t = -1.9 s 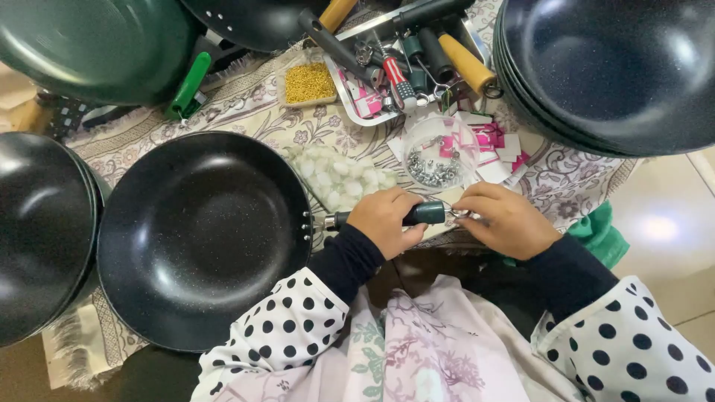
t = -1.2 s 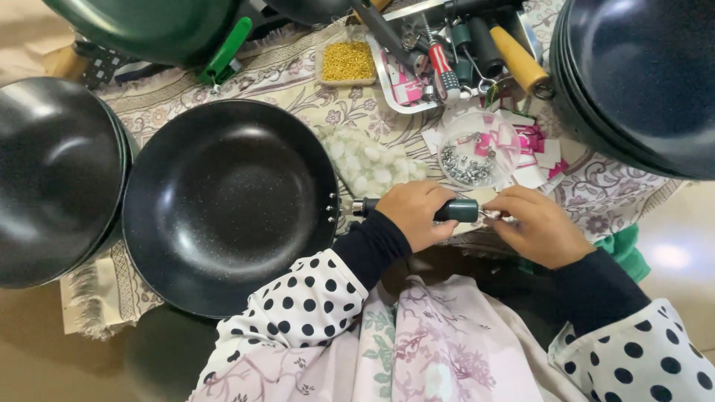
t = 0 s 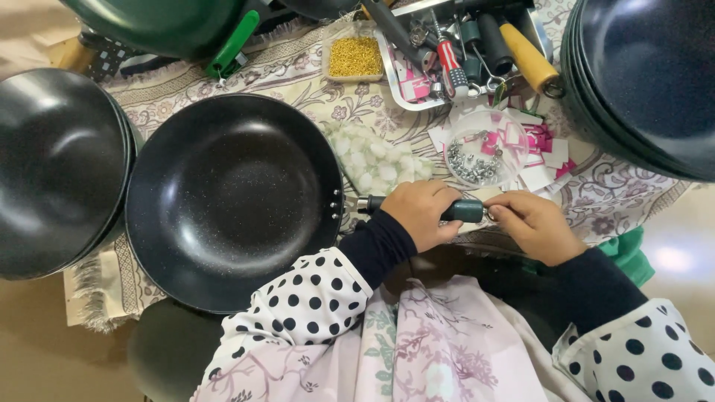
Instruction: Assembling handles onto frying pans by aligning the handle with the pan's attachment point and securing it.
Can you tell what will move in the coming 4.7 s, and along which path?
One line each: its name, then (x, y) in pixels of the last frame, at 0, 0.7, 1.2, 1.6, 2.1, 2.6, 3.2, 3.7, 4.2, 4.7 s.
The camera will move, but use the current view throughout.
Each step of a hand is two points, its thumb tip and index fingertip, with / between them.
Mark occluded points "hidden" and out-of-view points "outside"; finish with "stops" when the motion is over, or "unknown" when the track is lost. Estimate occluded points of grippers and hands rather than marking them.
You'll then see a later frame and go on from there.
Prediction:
left hand: (461, 221)/(457, 196) (459, 222)/(457, 195) (459, 219)/(457, 194) (457, 220)/(458, 195) (457, 219)/(458, 195) (465, 232)/(471, 191) (472, 228)/(477, 200) (469, 227)/(472, 202) stops
right hand: (496, 208)/(486, 203) (492, 215)/(487, 210) (488, 221)/(492, 193) (496, 203)/(485, 207) (493, 212)/(484, 204) (487, 201)/(478, 210) (490, 213)/(486, 197) (491, 217)/(484, 214) (495, 224)/(492, 196) (493, 212)/(489, 215)

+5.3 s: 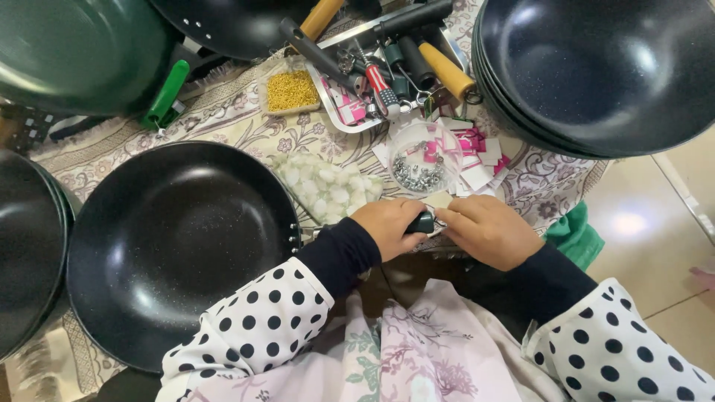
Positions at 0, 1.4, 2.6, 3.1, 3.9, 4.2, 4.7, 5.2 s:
black frying pan with dark green-tipped handle: (183, 255) (185, 253) (198, 247) stops
metal hanging ring bolt: (440, 221) (442, 229) (461, 223) (460, 215) (460, 219) (460, 219) (456, 215) (455, 213)
right hand: (446, 228)/(435, 211) (438, 240)/(432, 215) (459, 213)/(456, 220) (461, 227)/(457, 204) (462, 228)/(458, 209) (460, 227)/(456, 211) (454, 210)/(448, 215) (457, 220)/(453, 205)

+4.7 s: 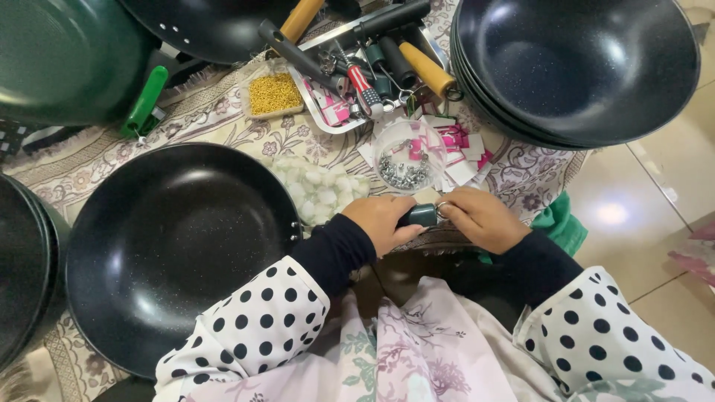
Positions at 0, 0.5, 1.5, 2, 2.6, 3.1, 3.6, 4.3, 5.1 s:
left hand: (422, 227)/(415, 202) (421, 223)/(412, 197) (420, 229)/(413, 205) (419, 225)/(410, 203) (418, 230)/(409, 207) (414, 229)/(409, 204) (418, 240)/(410, 211) (354, 245)/(349, 214) (353, 245)/(340, 221)
right hand: (442, 205)/(436, 211) (445, 214)/(440, 201) (441, 204)/(438, 221) (445, 215)/(437, 204) (441, 210)/(437, 208) (443, 222)/(437, 206) (438, 218)/(435, 227) (441, 211)/(438, 226) (440, 200)/(437, 221)

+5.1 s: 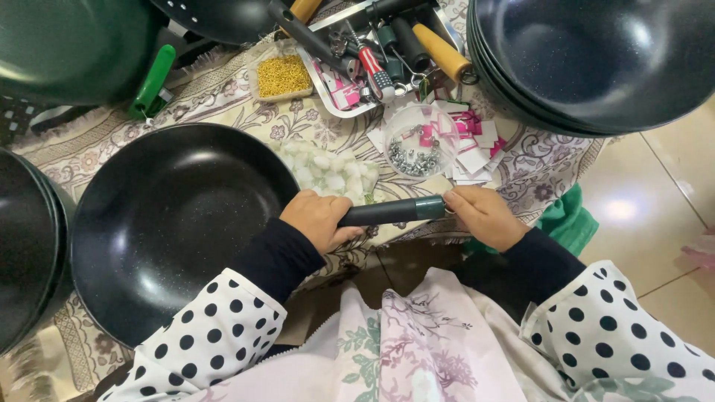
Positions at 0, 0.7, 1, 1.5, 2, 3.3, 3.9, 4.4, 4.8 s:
metal hanging ring bolt: (449, 203) (452, 202) (451, 200) (452, 198) hidden (452, 185) (447, 184) stops
left hand: (360, 231)/(347, 207) (360, 228)/(347, 206) (359, 227)/(349, 201) (322, 243)/(316, 200) (317, 246)/(301, 185) (314, 250)/(308, 199) (311, 256)/(297, 196) (309, 290)/(293, 221) (305, 282)/(298, 222)
right hand: (451, 187)/(446, 209) (454, 182)/(449, 210) (453, 182)/(449, 206) (436, 223)/(443, 185) (389, 225)/(397, 203) (450, 165)/(448, 188) (439, 167)/(442, 168) (346, 226)/(338, 195) (351, 220)/(349, 191)

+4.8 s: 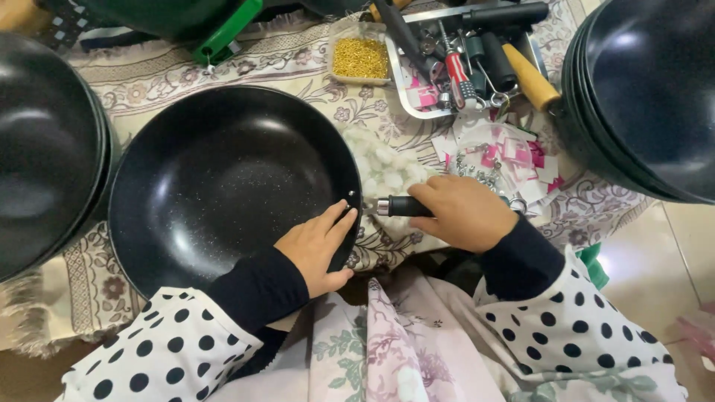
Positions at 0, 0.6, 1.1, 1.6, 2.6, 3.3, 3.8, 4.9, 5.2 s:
left hand: (351, 274)/(355, 212) (351, 270)/(358, 212) (351, 267)/(360, 213) (352, 269)/(359, 212) (304, 232)/(298, 227) (340, 221)/(336, 186) (363, 251)/(347, 187) (364, 260)/(344, 204) (362, 258)/(348, 211)
right hand: (411, 222)/(413, 193) (514, 191)/(512, 223) (510, 189)/(507, 209) (510, 185)/(509, 211) (407, 197)/(415, 191) (399, 219)/(391, 190) (394, 215)/(390, 187) (430, 205)/(433, 190) (430, 207)/(432, 191)

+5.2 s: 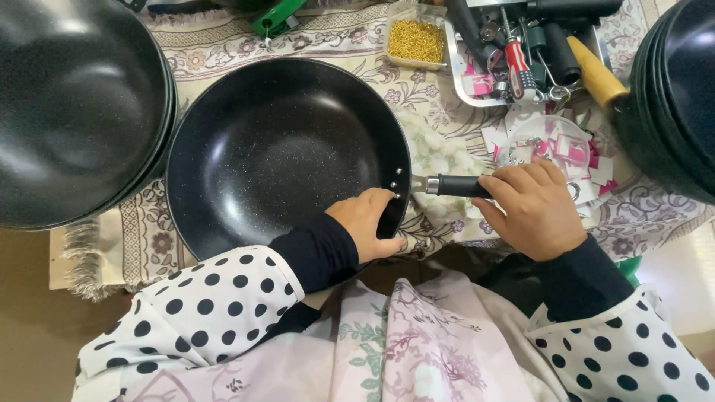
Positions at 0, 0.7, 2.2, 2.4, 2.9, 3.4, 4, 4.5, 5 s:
left hand: (404, 241)/(392, 194) (405, 241)/(390, 193) (393, 197)/(393, 194) (390, 199)/(391, 195) (392, 198)/(393, 195) (390, 208)/(394, 196) stops
right hand: (478, 197)/(482, 180) (476, 201)/(478, 183) (399, 196)/(392, 203) (398, 197)/(387, 202) (399, 198)/(384, 212) (400, 201)/(395, 204) (377, 196)/(387, 206) (383, 199)/(393, 217) (401, 196)/(387, 211)

